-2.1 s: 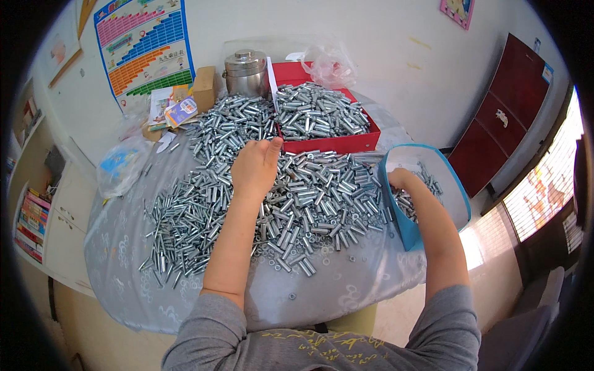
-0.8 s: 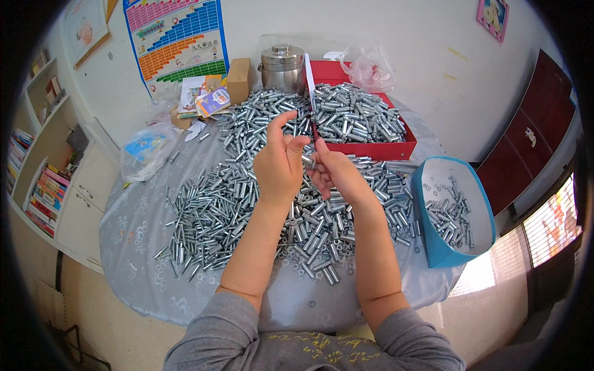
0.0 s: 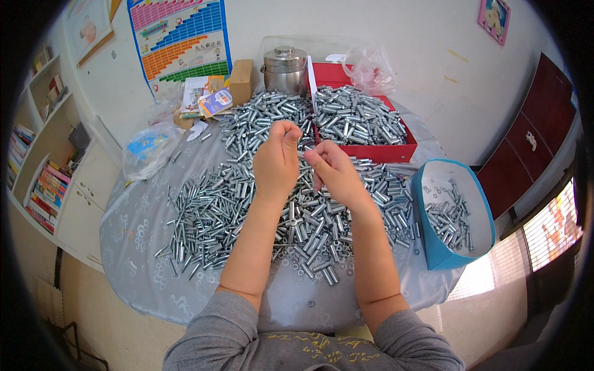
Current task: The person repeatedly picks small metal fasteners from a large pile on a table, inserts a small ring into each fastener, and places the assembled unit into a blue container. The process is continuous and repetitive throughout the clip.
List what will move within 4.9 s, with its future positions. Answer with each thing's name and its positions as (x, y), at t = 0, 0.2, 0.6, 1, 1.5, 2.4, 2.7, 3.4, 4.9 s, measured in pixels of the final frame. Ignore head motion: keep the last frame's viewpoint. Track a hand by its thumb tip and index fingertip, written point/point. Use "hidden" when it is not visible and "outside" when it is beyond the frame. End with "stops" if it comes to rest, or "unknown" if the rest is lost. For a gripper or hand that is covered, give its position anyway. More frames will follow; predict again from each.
silver sleeve anchor bolt: (303, 155) (307, 156) (308, 156) (310, 156) (309, 157) (310, 157) (312, 158) (310, 158) (314, 161)
left hand: (300, 130)/(296, 132) (296, 127)/(295, 128) (302, 131)/(297, 125) (302, 131)/(297, 119) (301, 131)/(298, 122) (300, 130)/(300, 124) (302, 131)/(301, 126) (300, 131)/(299, 126) (305, 135)/(302, 129)
right hand: (312, 148)/(310, 157) (310, 152)/(310, 149) (319, 146)/(309, 146) (317, 150)/(311, 145) (317, 150)/(311, 141) (322, 146)/(306, 148) (319, 152)/(305, 148) stops

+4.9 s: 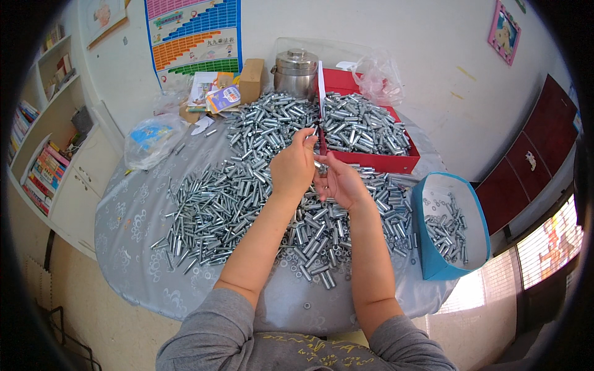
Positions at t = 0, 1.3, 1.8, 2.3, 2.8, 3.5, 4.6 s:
left hand: (313, 139)/(310, 133) (312, 138)/(309, 133) (319, 143)/(314, 137) (307, 141)/(293, 140) (314, 139)/(303, 148) (328, 149)/(323, 152) (306, 128)/(303, 128)
right hand: (324, 161)/(311, 156) (318, 156)/(314, 174) (327, 163)/(323, 170) (337, 176)/(343, 165) (448, 201)/(449, 194) (430, 221)/(430, 217) (313, 145)/(310, 134)

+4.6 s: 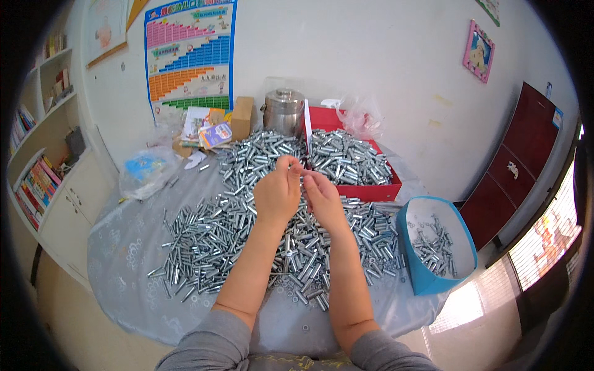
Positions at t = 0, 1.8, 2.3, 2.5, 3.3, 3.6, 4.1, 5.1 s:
silver sleeve anchor bolt: (303, 182) (310, 179) (308, 180) (307, 182) (307, 184) (310, 188) (312, 190) (304, 185)
left hand: (298, 164)/(295, 164) (297, 152)/(306, 159) (293, 151)/(306, 156) (295, 151)/(304, 158) (294, 151)/(303, 156) (298, 153)/(307, 161) (301, 156)/(308, 162) (292, 154)/(299, 161)
right hand: (304, 178)/(300, 169) (322, 168)/(314, 161) (317, 167)/(308, 172) (317, 166)/(309, 166) (314, 183)/(301, 175) (314, 180)/(300, 176) (320, 178)/(308, 174) (311, 179)/(300, 177)

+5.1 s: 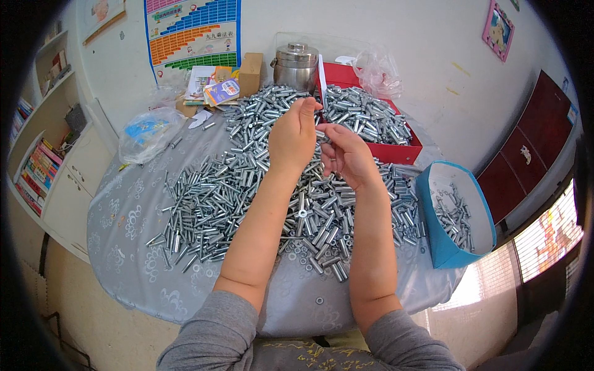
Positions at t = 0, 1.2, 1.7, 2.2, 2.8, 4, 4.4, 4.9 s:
silver sleeve anchor bolt: (322, 135) (320, 139) (320, 138) (408, 140) hidden hidden hidden hidden
left hand: (310, 98)/(316, 109) (308, 102)/(311, 113) (317, 111)/(308, 123) (308, 112)/(286, 129) (323, 125)/(307, 129) (339, 113)/(325, 109) (337, 114)/(320, 109) (338, 115)/(324, 113)
right hand: (331, 130)/(317, 129) (333, 136)/(337, 137) (323, 135)/(321, 143) (408, 140)/(417, 139) (433, 207)/(438, 204) (340, 123)/(328, 128) (339, 126)/(327, 134) (343, 132)/(337, 125)

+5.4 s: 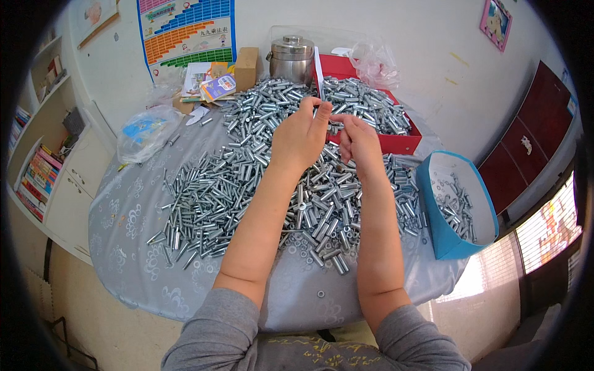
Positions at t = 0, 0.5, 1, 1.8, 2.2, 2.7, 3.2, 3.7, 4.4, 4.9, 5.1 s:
silver sleeve anchor bolt: (334, 128) (335, 130) (339, 128) (335, 128) (337, 128) (324, 139) hidden hidden hidden hidden hidden
silver sleeve anchor bolt: hidden hidden hidden hidden hidden hidden hidden hidden (350, 126) (347, 139) (346, 141)
left hand: (330, 103)/(317, 106) (331, 104)/(319, 110) (334, 108)/(322, 112) (332, 110)/(316, 115) (332, 111)/(317, 119) (322, 111)/(300, 116) (326, 118)/(301, 129) (331, 119)/(311, 136) (351, 115)/(347, 106) (349, 115)/(337, 103) (349, 113)/(333, 102)
right hand: (347, 113)/(335, 115) (340, 129)/(329, 122) (343, 125)/(334, 116) (343, 123)/(340, 126) (344, 127)/(339, 135) (333, 142)/(332, 142) (445, 185)/(448, 178) (442, 212)/(445, 208) (359, 112)/(346, 121) (355, 121)/(339, 123) (347, 126)/(333, 126)

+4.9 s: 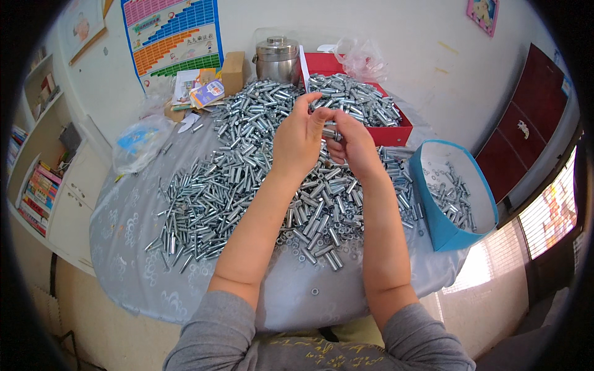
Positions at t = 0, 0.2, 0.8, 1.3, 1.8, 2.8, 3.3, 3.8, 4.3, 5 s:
silver sleeve anchor bolt: (329, 134) (329, 136) (321, 136) (325, 131) (320, 130) (315, 131) hidden hidden hidden hidden
left hand: (327, 109)/(318, 99) (327, 108)/(314, 98) (316, 107)/(307, 99) (318, 106)/(309, 100) (313, 104)/(305, 100) (313, 110)/(295, 105) (313, 114)/(290, 129) (321, 116)/(303, 135) (338, 117)/(330, 98) (336, 125)/(315, 100)
right hand: (337, 115)/(322, 119) (330, 121)/(317, 122) (330, 128)/(316, 120) (332, 125)/(317, 121) (333, 118)/(316, 120) (322, 139)/(323, 138) (441, 180)/(443, 169) (436, 202)/(440, 196) (352, 141)/(353, 136) (327, 124)/(319, 138)

